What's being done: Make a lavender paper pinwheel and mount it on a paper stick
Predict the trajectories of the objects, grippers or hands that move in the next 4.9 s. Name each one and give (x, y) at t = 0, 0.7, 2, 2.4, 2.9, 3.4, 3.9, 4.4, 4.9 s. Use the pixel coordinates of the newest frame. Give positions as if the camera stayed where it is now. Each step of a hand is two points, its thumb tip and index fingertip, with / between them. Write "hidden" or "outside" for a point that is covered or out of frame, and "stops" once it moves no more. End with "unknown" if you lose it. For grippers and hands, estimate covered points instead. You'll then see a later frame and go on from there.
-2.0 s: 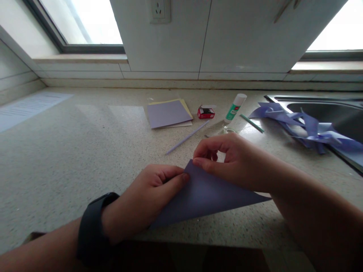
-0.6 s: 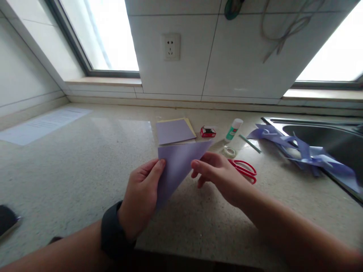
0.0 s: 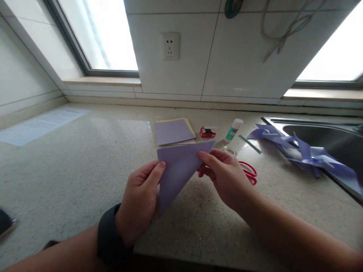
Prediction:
right hand: (197, 152)/(197, 159) (215, 144)/(216, 149) (216, 142)/(213, 147) (218, 141)/(216, 146) (220, 140)/(221, 147) (216, 143)/(211, 149) (223, 139)/(219, 140) (223, 139)/(219, 143) (219, 142)/(216, 151)

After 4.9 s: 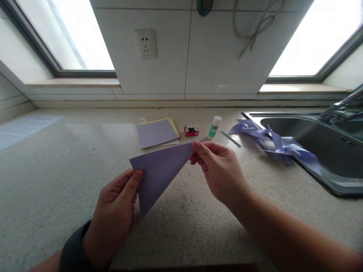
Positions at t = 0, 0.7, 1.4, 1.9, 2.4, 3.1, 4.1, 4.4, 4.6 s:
folded lavender paper triangle: (157, 171) (156, 174) (161, 171) (168, 173) (169, 175) (169, 175) (169, 177) (168, 177) (166, 176)
left hand: (149, 170)/(148, 181) (149, 170)/(148, 182) (147, 170)/(152, 180) (147, 169)/(151, 174) stops
right hand: (192, 142)/(192, 151) (190, 142)/(188, 151) (181, 149)/(180, 157) (183, 151)/(182, 154) (185, 150)/(183, 152) (184, 151)/(183, 152) (196, 137)/(195, 146) (193, 138)/(192, 148) (175, 155)/(174, 165)

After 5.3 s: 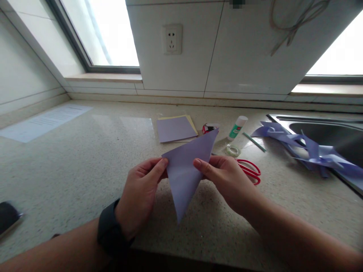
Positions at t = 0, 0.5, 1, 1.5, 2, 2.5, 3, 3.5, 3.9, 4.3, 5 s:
folded lavender paper triangle: (187, 168) (186, 160) (183, 159) (181, 160) (180, 153) (178, 151) (179, 149) (177, 150) (177, 148) (175, 149) (197, 162)
left hand: (170, 159)/(171, 162) (169, 155)/(168, 159) (166, 154)/(165, 157) (165, 153)/(164, 155) (162, 148)/(161, 151) (161, 146)/(160, 150) (160, 145)/(160, 149) (159, 145)/(158, 148) (158, 144)/(158, 147) (157, 144)/(157, 146) (175, 160)/(176, 162)
right hand: (190, 160)/(189, 173) (183, 172)/(187, 187) (180, 187)/(184, 196) (179, 195)/(183, 204) (181, 199)/(188, 209) (177, 198)/(184, 206) (180, 195)/(185, 207) (179, 192)/(183, 206) (183, 203)/(186, 211) (186, 205)/(185, 211) (204, 158)/(203, 163)

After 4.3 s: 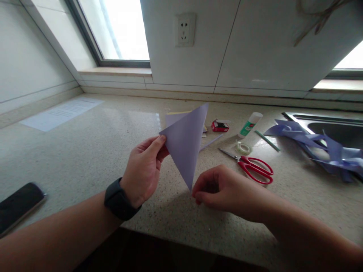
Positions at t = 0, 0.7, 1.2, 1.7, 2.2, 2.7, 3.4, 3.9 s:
folded lavender paper triangle: (186, 142) (207, 157) (226, 211) (222, 213) stops
left hand: (169, 136)/(168, 139) (186, 154)/(186, 156) (202, 205)/(215, 187) (204, 211)/(215, 191) (205, 213)/(216, 197) (205, 213)/(215, 199) (205, 217)/(217, 205) (208, 219)/(215, 205)
right hand: (195, 198)/(193, 204) (215, 153)/(213, 158) (226, 186)/(215, 186) (234, 209)/(222, 197) (235, 211)/(222, 197) (236, 244)/(223, 213) (237, 252)/(222, 225) (237, 252)/(222, 226)

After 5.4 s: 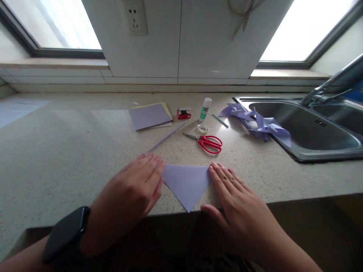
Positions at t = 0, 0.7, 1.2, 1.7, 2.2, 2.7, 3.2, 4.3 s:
folded lavender paper triangle: (187, 182) (187, 181) (187, 171) (184, 171) (176, 168) (176, 168) (188, 167) (185, 165)
left hand: (161, 185)/(166, 168) (173, 206)/(158, 168) (178, 211)/(177, 175) (183, 222)/(188, 182) (178, 221)/(188, 186) (177, 215)/(193, 192) (180, 222)/(177, 182) (165, 211)/(154, 184)
right hand: (201, 205)/(210, 169) (202, 205)/(210, 170) (207, 209)/(214, 180) (199, 226)/(198, 195) (197, 229)/(182, 204) (200, 225)/(184, 180) (182, 229)/(182, 182) (218, 208)/(212, 179)

